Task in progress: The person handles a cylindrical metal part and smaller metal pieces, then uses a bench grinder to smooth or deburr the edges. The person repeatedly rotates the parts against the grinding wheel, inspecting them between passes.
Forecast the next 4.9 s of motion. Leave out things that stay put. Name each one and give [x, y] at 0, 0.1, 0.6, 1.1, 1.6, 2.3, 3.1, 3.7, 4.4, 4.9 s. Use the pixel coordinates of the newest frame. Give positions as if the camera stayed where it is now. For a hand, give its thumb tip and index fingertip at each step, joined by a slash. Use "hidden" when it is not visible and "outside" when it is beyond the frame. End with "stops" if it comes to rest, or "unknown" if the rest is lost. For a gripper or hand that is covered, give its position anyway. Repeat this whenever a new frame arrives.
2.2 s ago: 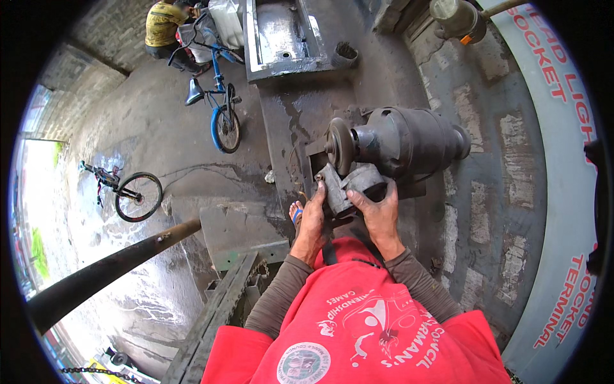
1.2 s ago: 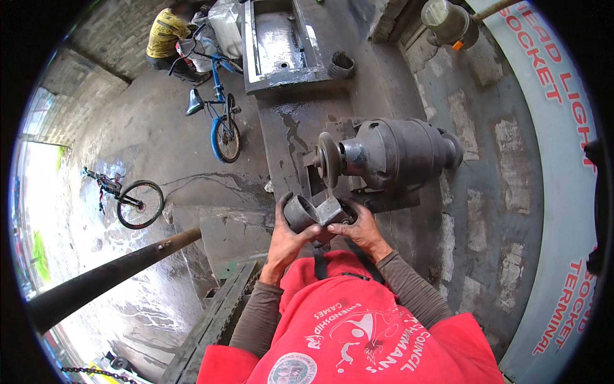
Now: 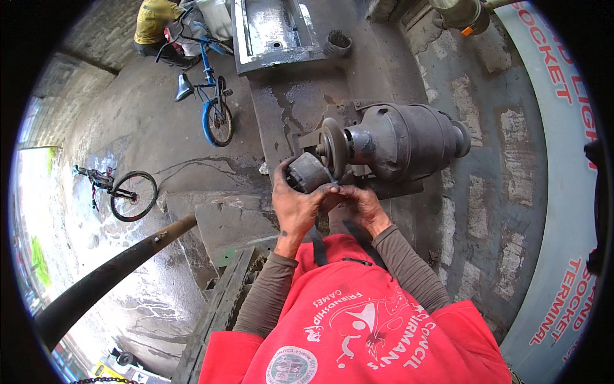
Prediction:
gray cylindrical metal housing: [316, 180] [316, 179] [317, 197] [315, 204] [314, 194] [313, 205] [321, 191] [341, 198] [344, 196] [349, 197]
left hand: [332, 186]/[293, 163] [334, 183]/[294, 163] [336, 206]/[296, 181] [305, 195]/[292, 180] [304, 181]/[286, 177] [310, 202]/[282, 199] [312, 186]/[301, 182] [342, 192]/[321, 182] [348, 195]/[332, 184] [355, 197]/[336, 184]
right hand: [340, 190]/[334, 185] [343, 188]/[337, 186] [342, 192]/[331, 193] [337, 210]/[331, 202] [344, 193]/[332, 181] [343, 192]/[329, 180] [353, 178]/[340, 176] [370, 192]/[354, 189] [367, 187]/[349, 185] [373, 195]/[351, 191]

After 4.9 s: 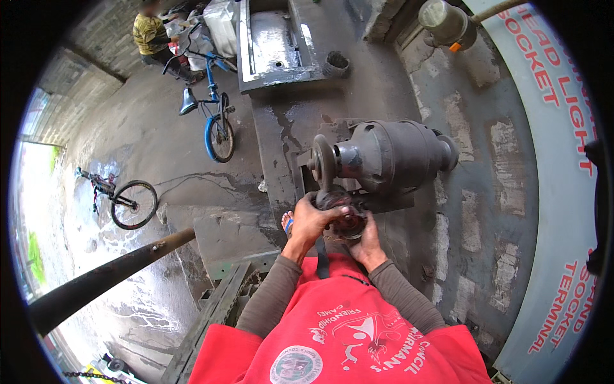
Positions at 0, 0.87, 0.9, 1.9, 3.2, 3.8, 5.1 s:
gray cylindrical metal housing: [341, 211] [318, 230] [317, 230] [329, 202] [318, 213] [328, 221] [331, 220]
left hand: [345, 210]/[328, 198] [287, 237]/[303, 238] [288, 232]/[306, 232] [302, 190]/[316, 187] [296, 204]/[312, 201] [331, 249]/[312, 211] [328, 237]/[313, 209]
right hand: [364, 209]/[343, 206] [333, 231]/[326, 216] [332, 229]/[325, 214] [350, 208]/[342, 195] [333, 211]/[332, 198] [351, 216]/[339, 216] [350, 210]/[340, 214]

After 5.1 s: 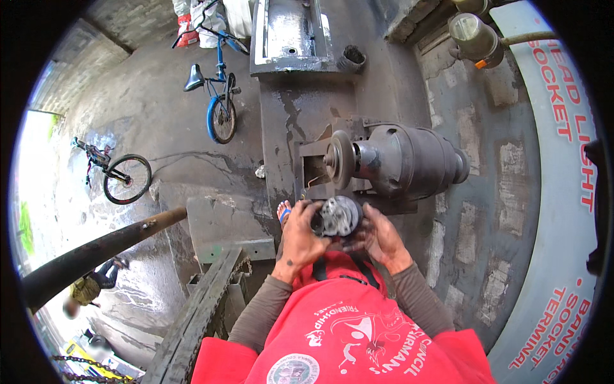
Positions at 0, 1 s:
left hand: [333, 235]/[320, 205] [317, 207]/[329, 204]
right hand: [360, 211]/[348, 213] [357, 250]/[360, 226]

